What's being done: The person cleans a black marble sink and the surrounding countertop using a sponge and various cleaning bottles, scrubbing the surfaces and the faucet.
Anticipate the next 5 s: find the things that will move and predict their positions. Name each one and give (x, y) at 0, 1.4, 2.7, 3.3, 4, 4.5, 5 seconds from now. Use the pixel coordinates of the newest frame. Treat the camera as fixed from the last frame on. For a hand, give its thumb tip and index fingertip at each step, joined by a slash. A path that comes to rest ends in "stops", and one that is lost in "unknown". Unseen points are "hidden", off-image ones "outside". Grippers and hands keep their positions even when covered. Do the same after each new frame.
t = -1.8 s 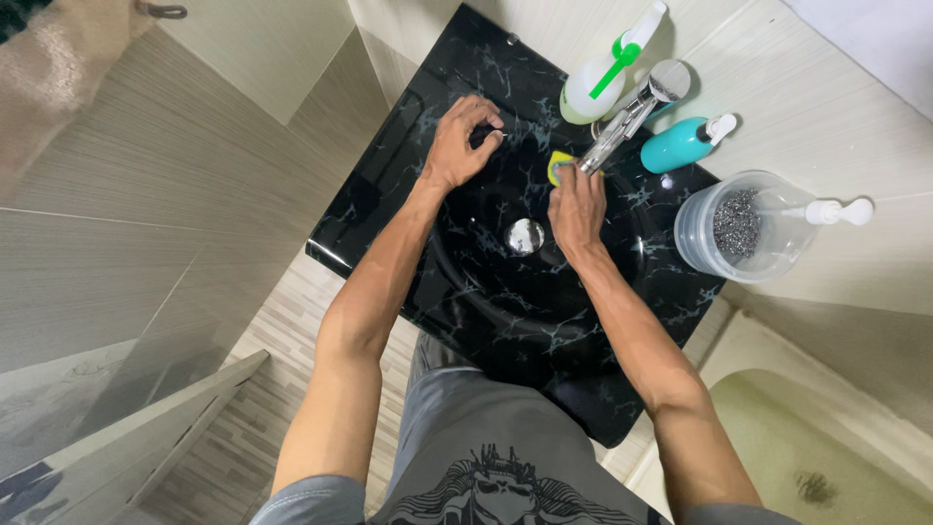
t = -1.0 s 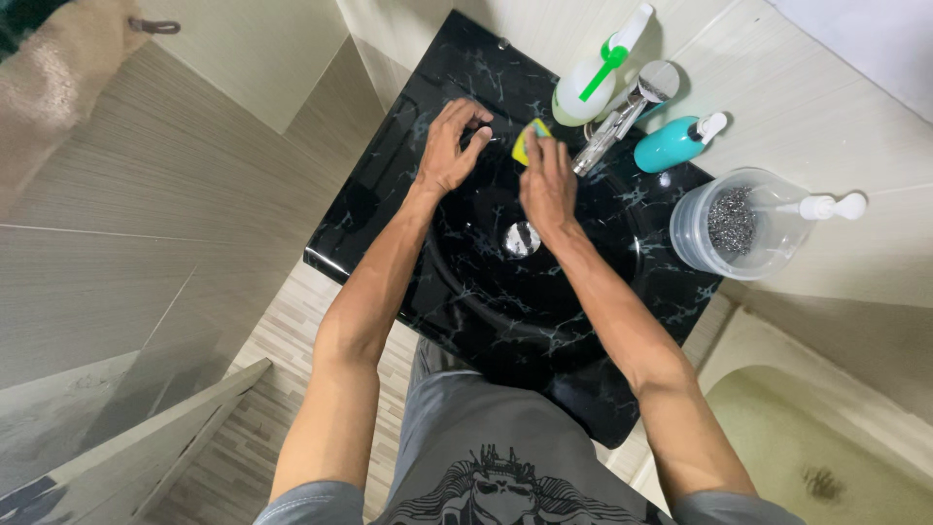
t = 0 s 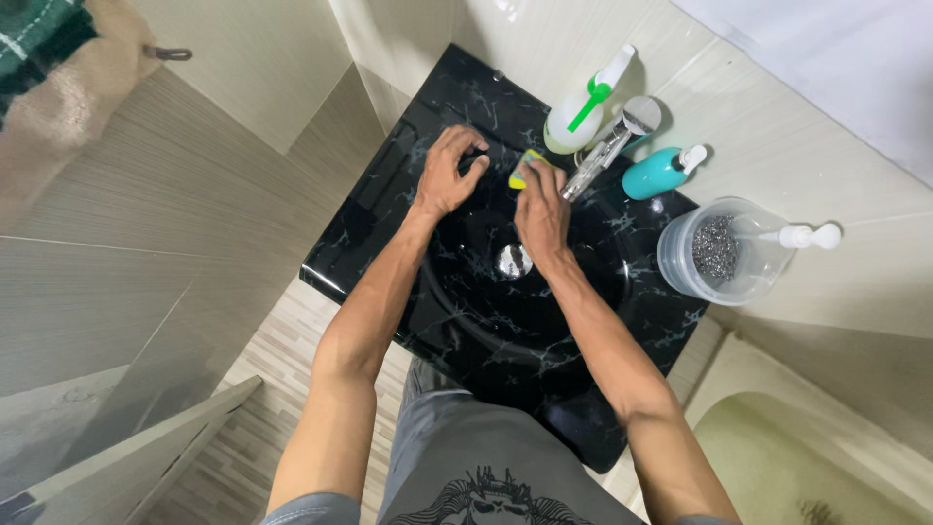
yellow and blue sponge: (528, 171) hidden (465, 290) (504, 189) (488, 305) (516, 278) (521, 234)
left hand: (484, 160)/(482, 147) (577, 204)/(586, 185) (481, 247)/(483, 244) (493, 173)/(494, 166) (474, 294)/(474, 285) (517, 262)/(527, 242) (526, 209)/(520, 195)
right hand: (526, 192)/(523, 165) (590, 218)/(590, 183) (465, 284)/(468, 271) (456, 218)/(484, 179) (501, 323)/(490, 306) (505, 300)/(517, 254) (519, 236)/(523, 207)

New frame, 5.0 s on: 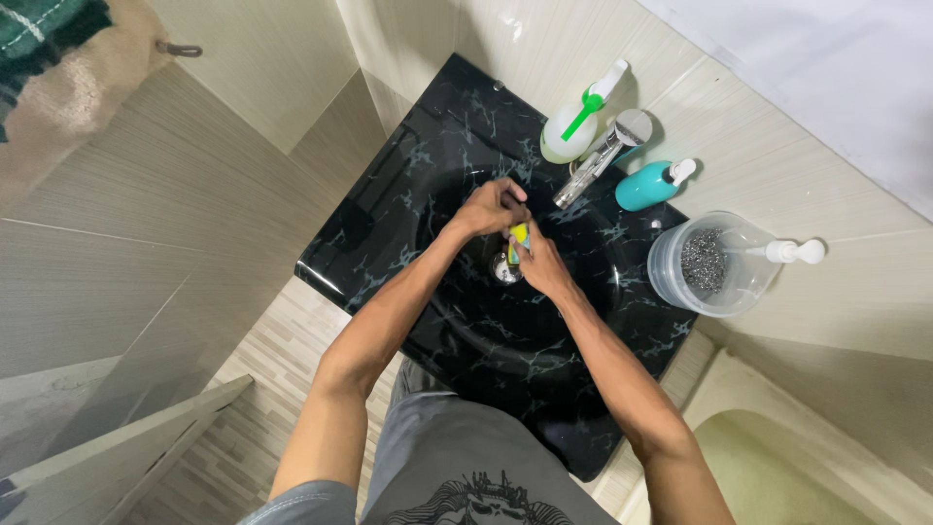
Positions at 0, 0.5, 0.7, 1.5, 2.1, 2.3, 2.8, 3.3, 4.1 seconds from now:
yellow and blue sponge: (518, 241) (518, 243) (519, 243) (520, 247) (545, 217) (570, 207) (551, 183) (504, 147) (496, 118)
left hand: (523, 216)/(518, 202) (511, 206)/(514, 205) (511, 199)/(513, 204) (525, 228)/(529, 208) (536, 209)/(527, 199) (552, 202)/(549, 187) (531, 174)/(532, 164) (501, 175)/(500, 144) (507, 141)/(500, 108)
right hand: (515, 242)/(521, 214) (517, 219)/(524, 254) (523, 216)/(524, 247) (532, 217)/(514, 216) (555, 216)/(557, 217) (575, 206)/(596, 202) (533, 210)/(560, 173) (500, 181)/(512, 146) (565, 211)/(570, 205)

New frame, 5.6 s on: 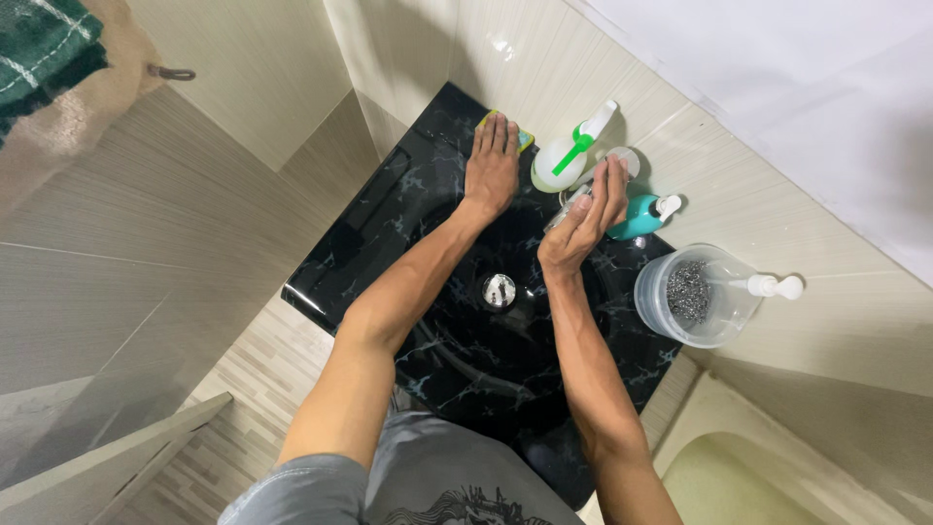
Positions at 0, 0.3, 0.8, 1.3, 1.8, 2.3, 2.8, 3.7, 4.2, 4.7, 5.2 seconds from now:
yellow and blue sponge: (503, 133) (503, 154) (490, 137) (477, 156) (458, 150) (454, 109) (462, 161) (446, 175) (437, 147) (428, 156) (413, 185)
left hand: (510, 158)/(508, 123) (509, 184)/(511, 150) (502, 159)/(495, 129) (490, 181)/(481, 145) (477, 173)/(462, 141) (466, 141)/(461, 102) (474, 187)/(465, 150) (462, 200)/(451, 167) (451, 172)/(442, 140) (464, 176)/(444, 154) (440, 209)/(433, 189)
right hand: (585, 196)/(602, 160) (584, 198)/(601, 162) (582, 197)/(596, 164) (581, 198)/(591, 169) (582, 200)/(588, 172) (581, 198)/(585, 173) (581, 195)/(580, 179) (577, 196)/(575, 182) stops

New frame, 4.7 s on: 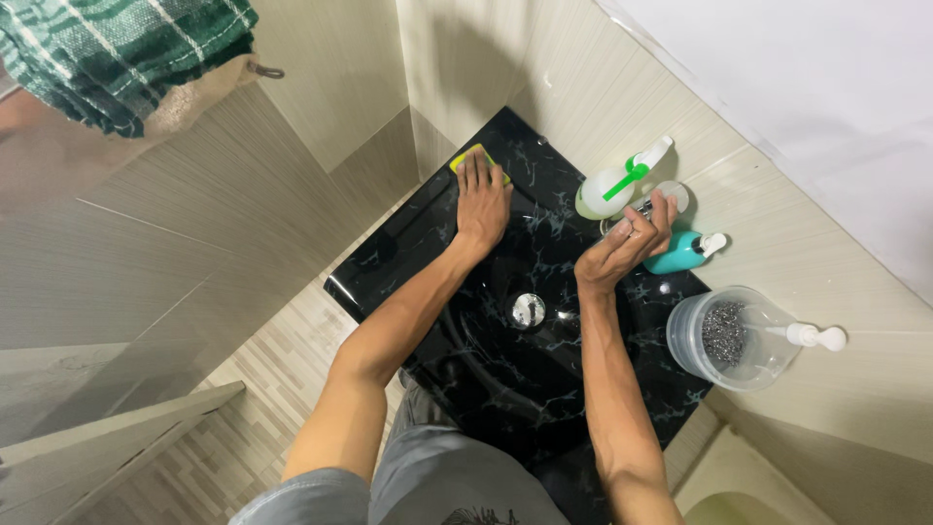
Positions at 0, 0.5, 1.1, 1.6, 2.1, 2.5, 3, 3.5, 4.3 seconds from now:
yellow and blue sponge: (478, 166) (461, 191) (462, 183) (450, 176) (459, 220) (440, 193) (436, 210) (429, 248) (453, 225)
left hand: (510, 188)/(494, 165) (483, 217)/(478, 197) (475, 210)/(470, 170) (471, 193)/(458, 161) (476, 250)/(475, 213) (465, 211)/(452, 178) (460, 233)/(450, 198) (450, 279)/(447, 241) (468, 260)/(472, 222)

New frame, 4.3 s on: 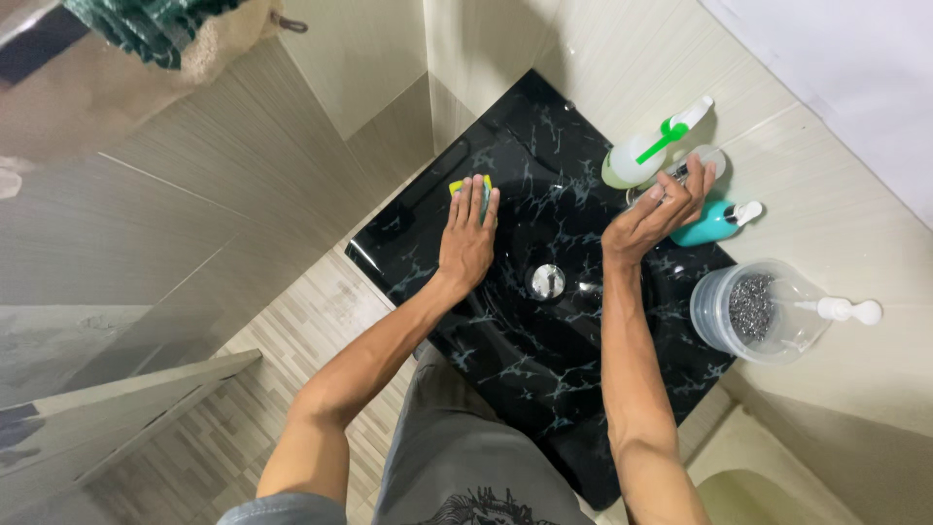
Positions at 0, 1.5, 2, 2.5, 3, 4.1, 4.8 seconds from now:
yellow and blue sponge: (472, 193) (577, 140) (589, 144) (589, 156) (570, 114) (534, 87) (468, 139)
left hand: (487, 229)/(493, 189) (570, 157)/(587, 134) (584, 165)/(599, 149) (582, 179)/(597, 166) (572, 123)/(575, 104) (525, 97)/(529, 75) (465, 152)/(463, 143)

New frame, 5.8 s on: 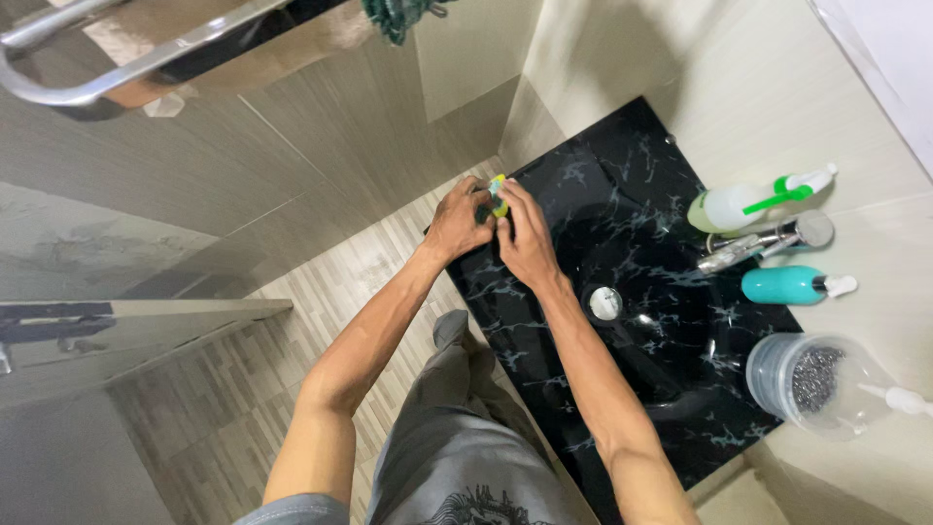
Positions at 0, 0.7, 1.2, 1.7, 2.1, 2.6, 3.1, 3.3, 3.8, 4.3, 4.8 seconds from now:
yellow and blue sponge: (497, 195) (523, 191) (541, 188) (489, 217) (550, 174) (483, 207) (457, 219) hidden hidden hidden (467, 225)
left hand: (491, 218)/(490, 203) (501, 177)/(509, 175) (522, 160)/(525, 161) (481, 167)/(481, 179) (477, 158)/(481, 174) (445, 150)/(475, 166) (455, 156)/(481, 163) (465, 174)/(473, 176) (454, 186)/(461, 165) (453, 206)/(461, 163) (459, 236)/(464, 192)
right hand: (504, 220)/(500, 191) (490, 227)/(489, 210) (536, 209)/(541, 171) (488, 238)/(483, 204) (537, 190)/(548, 156) (476, 229)/(476, 197) (443, 236)/(451, 205) (447, 241)/(452, 210) (441, 244)/(456, 193) (447, 240)/(457, 200) (465, 249)/(464, 236)

